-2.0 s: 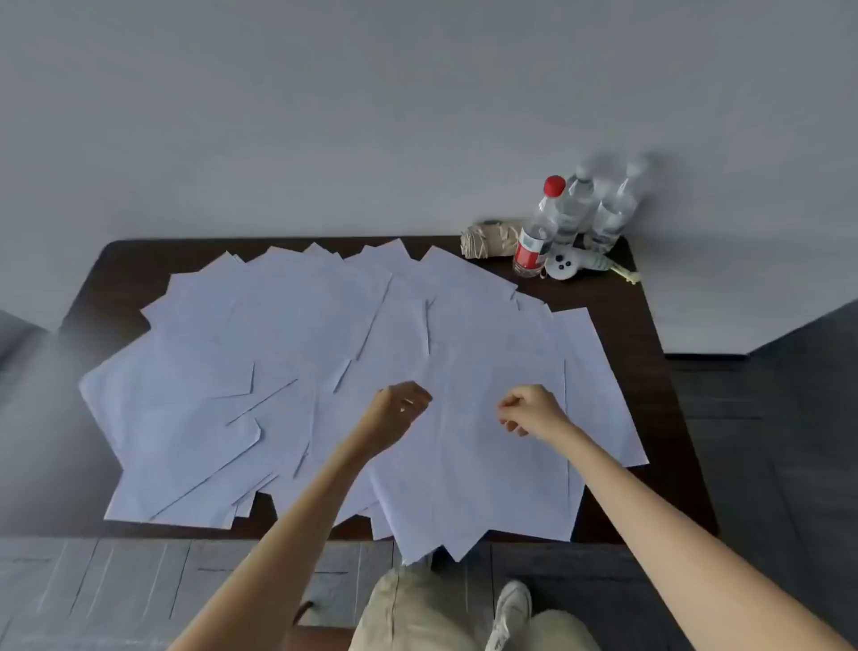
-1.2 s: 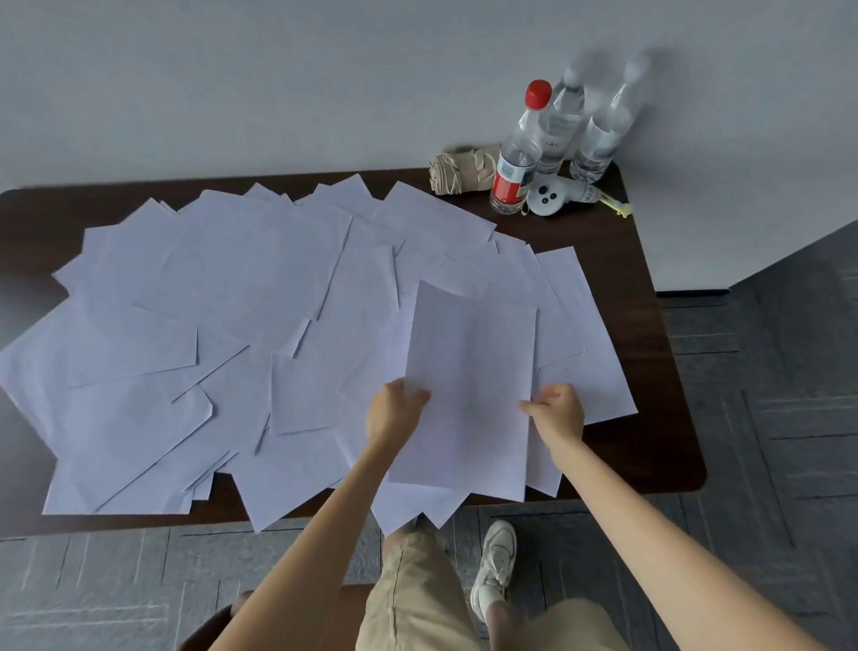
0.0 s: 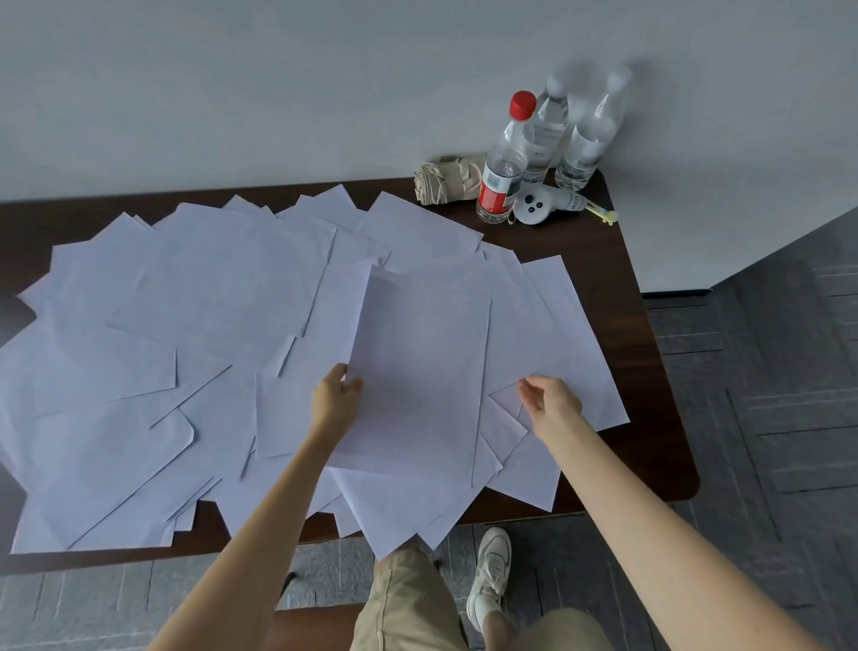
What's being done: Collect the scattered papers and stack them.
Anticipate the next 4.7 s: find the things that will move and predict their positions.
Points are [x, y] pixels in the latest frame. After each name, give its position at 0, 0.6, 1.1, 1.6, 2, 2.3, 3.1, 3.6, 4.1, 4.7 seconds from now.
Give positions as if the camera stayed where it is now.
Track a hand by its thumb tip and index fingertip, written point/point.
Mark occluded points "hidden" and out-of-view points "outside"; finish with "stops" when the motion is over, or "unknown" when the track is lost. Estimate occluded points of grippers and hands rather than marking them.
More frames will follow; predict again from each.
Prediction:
stack of white paper sheets: [416, 376] [418, 368] [496, 354] [538, 351] [558, 310] [477, 329] [404, 426] [407, 424] [427, 403] [440, 388]
white paper sheet: [507, 329] [515, 314] [569, 379] hidden hidden hidden hidden hidden hidden hidden
left hand: [351, 386]/[352, 388] [349, 384]/[353, 389] [424, 349]/[437, 348] [469, 356]/[458, 336] [500, 303]/[501, 301] [414, 326]/[423, 324] [342, 457]/[313, 469] [341, 473]/[344, 471] [294, 421]/[296, 433] [308, 391]/[312, 393]
right hand: [525, 378]/[527, 378] [536, 369]/[529, 372] [591, 365]/[580, 363] [589, 358]/[580, 346] [609, 312]/[597, 296] [531, 308]/[530, 312] [456, 397]/[476, 375] [454, 423]/[452, 413] [473, 409]/[469, 399] [478, 400]/[477, 386]

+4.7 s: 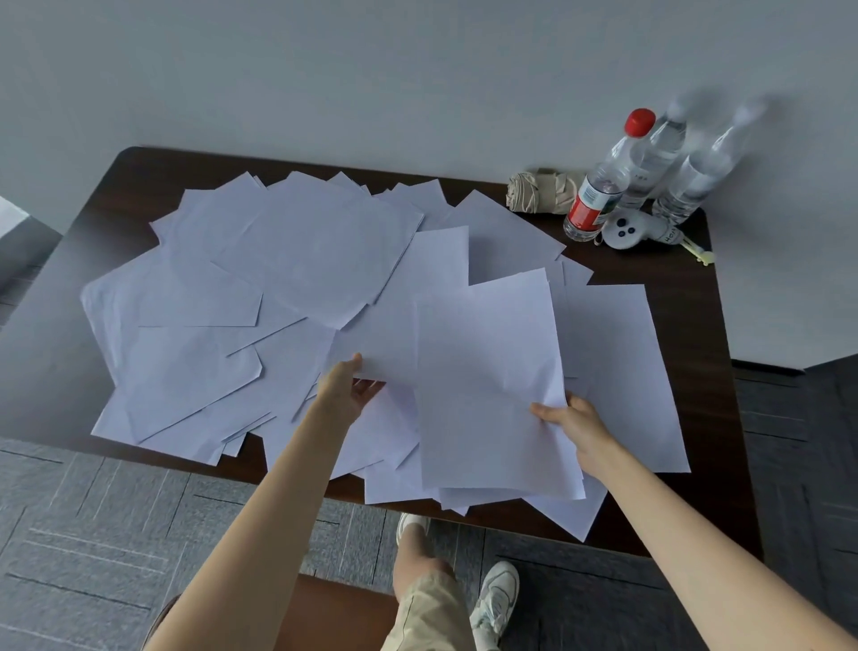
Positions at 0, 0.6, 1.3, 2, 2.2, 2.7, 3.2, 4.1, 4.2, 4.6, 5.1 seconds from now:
stack of white paper sheets: [493, 384] [503, 390] [501, 387] [496, 373] [459, 352] [321, 281] [312, 262] [297, 262] [294, 263] [266, 264] [263, 265]
white paper sheet: [399, 306] [419, 369] hidden hidden hidden hidden hidden hidden hidden hidden hidden
left hand: [368, 356]/[370, 360] [407, 437]/[404, 424] [417, 383]/[424, 377] [445, 379]/[455, 376] [413, 365]/[416, 353] [273, 286]/[280, 282] [263, 293]/[254, 290] [248, 278]/[253, 274] [239, 275]/[240, 273] [208, 263]/[207, 269] [183, 244]/[188, 247]
right hand: [530, 406]/[530, 393] [545, 400]/[542, 396] [555, 391]/[550, 384] [534, 386]/[528, 366] [503, 357]/[502, 340] [378, 287]/[383, 295] [368, 239]/[364, 243] [357, 242]/[357, 238] [353, 246]/[352, 241] [332, 259]/[328, 254] [329, 266]/[334, 273]

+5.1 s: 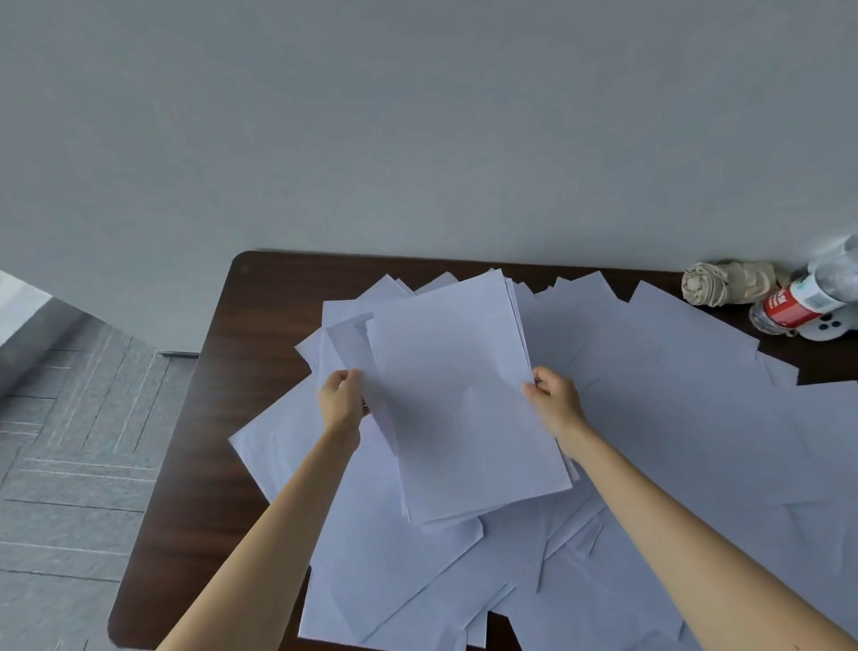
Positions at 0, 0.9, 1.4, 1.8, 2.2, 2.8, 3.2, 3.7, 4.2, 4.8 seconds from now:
stack of white paper sheets: [456, 397] [415, 391] [415, 390] [415, 393] [418, 395] [472, 411] [496, 412] [505, 413] [384, 475] [361, 497]
white paper sheet: hidden hidden [513, 362] [513, 362] [514, 370] [560, 421] hidden hidden hidden hidden
left hand: [358, 379]/[364, 381] [331, 368]/[324, 378] [370, 368]/[376, 378] [372, 385]/[376, 380] [370, 388]/[374, 382] [436, 387]/[422, 377] [446, 388]/[431, 358] [440, 376]/[447, 377] [326, 465]/[326, 466] [306, 490]/[276, 496]
right hand: [530, 391]/[538, 399] [488, 386]/[490, 391] [486, 400]/[484, 385] [553, 411]/[565, 399] [542, 390]/[550, 405] [573, 376]/[563, 388] [550, 401]/[549, 383] [550, 378]/[545, 365] [427, 441]/[449, 438] [414, 467]/[433, 442]

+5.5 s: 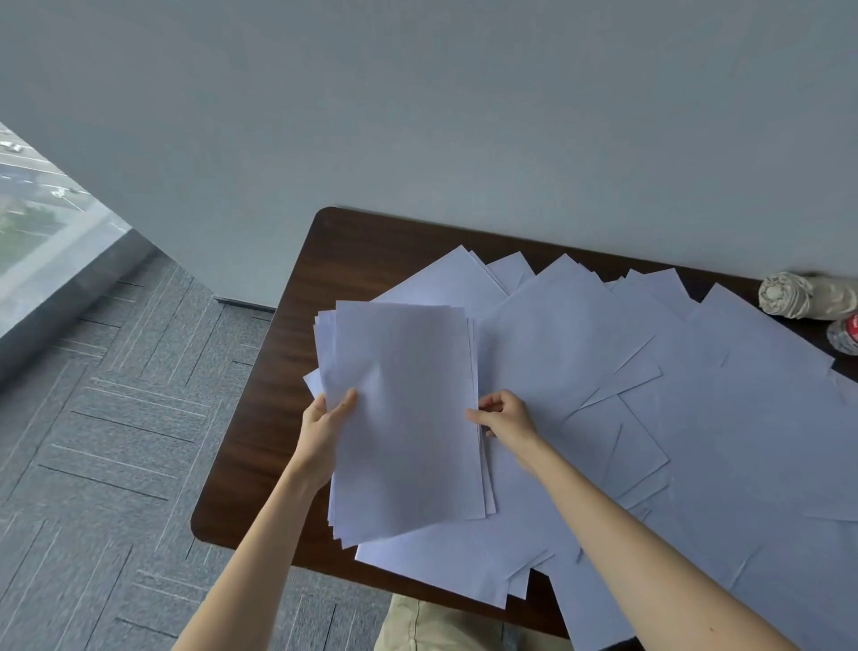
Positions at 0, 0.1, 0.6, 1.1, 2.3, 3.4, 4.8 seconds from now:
stack of white paper sheets: [405, 419] [399, 405] [479, 332] [556, 351] [563, 347] [514, 420] [529, 455]
white paper sheet: hidden hidden hidden hidden hidden [442, 519] [424, 515]
left hand: [358, 394]/[363, 389] [361, 376]/[368, 369] [448, 287]/[454, 289] [511, 332]/[505, 324] [525, 318]/[516, 314] [435, 387]/[425, 375] [394, 441]/[377, 440]
right hand: [466, 416]/[481, 407] [462, 407]/[477, 399] [527, 352]/[502, 349] [586, 382]/[587, 375] [597, 370]/[604, 353] [561, 396]/[565, 395] [573, 411]/[582, 418]

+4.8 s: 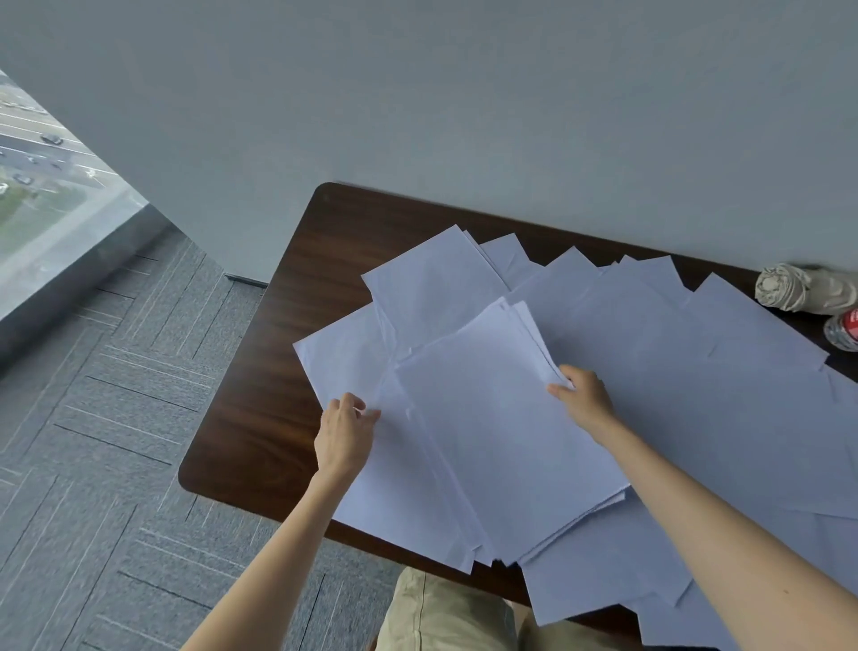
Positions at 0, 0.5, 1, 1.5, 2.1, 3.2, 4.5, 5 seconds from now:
stack of white paper sheets: [507, 430] [503, 430] [469, 426] [433, 426] [386, 371] [439, 339] [514, 420] [521, 435]
white paper sheet: [395, 477] [402, 459] [376, 445] hidden hidden hidden hidden hidden
left hand: [375, 407]/[359, 406] [388, 436]/[371, 433] [380, 396]/[390, 418] [397, 418]/[398, 417] [335, 373]/[346, 376] [393, 333]/[406, 329] [489, 388]/[484, 343] [490, 390]/[488, 351]
right hand: [553, 390]/[561, 396] [560, 413]/[559, 415] [530, 421]/[526, 410] [496, 426]/[507, 435] [514, 425]/[509, 395] [482, 377]/[486, 365] [560, 456]/[566, 480] [567, 460]/[575, 464]

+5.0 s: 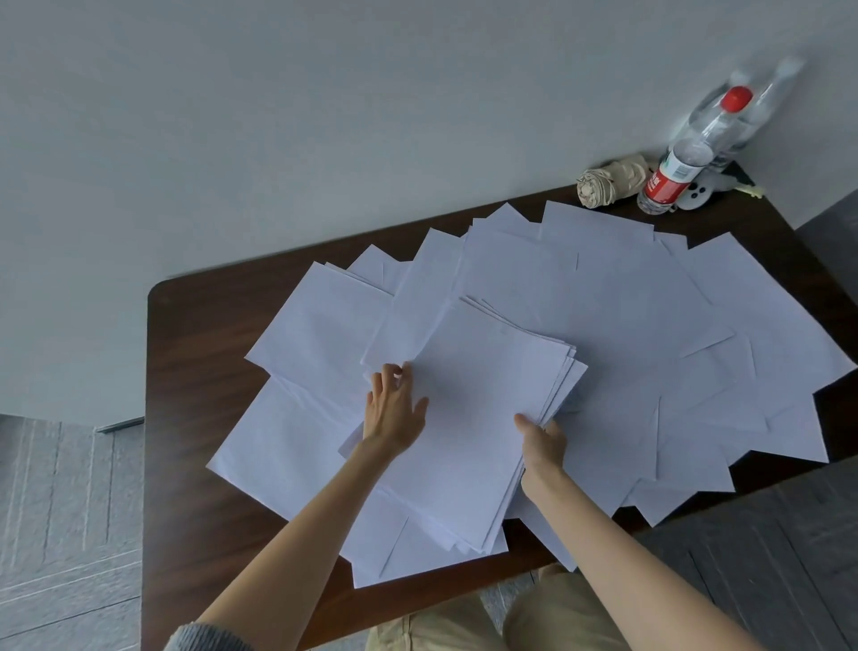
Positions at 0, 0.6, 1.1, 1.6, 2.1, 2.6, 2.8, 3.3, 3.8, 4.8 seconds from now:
stack of white paper sheets: [472, 419] [434, 406] [337, 439] [323, 458] [327, 459] [312, 464] [268, 469] [244, 420] [284, 369] [541, 329]
left hand: [424, 396]/[404, 362] [358, 379]/[364, 381] [287, 466]/[287, 460] [274, 493]/[275, 495] [287, 476]/[285, 476] [256, 481]/[259, 459] [209, 490]/[210, 472] [172, 435]/[182, 424] [213, 362]/[226, 354] [516, 301]/[512, 304]
right hand: [519, 417]/[526, 416] [483, 379]/[478, 356] [368, 403]/[378, 399] [375, 404]/[357, 403] [388, 406]/[359, 387] [402, 401]/[370, 385] [399, 399]/[371, 384] [327, 358]/[316, 385] [377, 280]/[338, 322] [586, 302]/[576, 304]

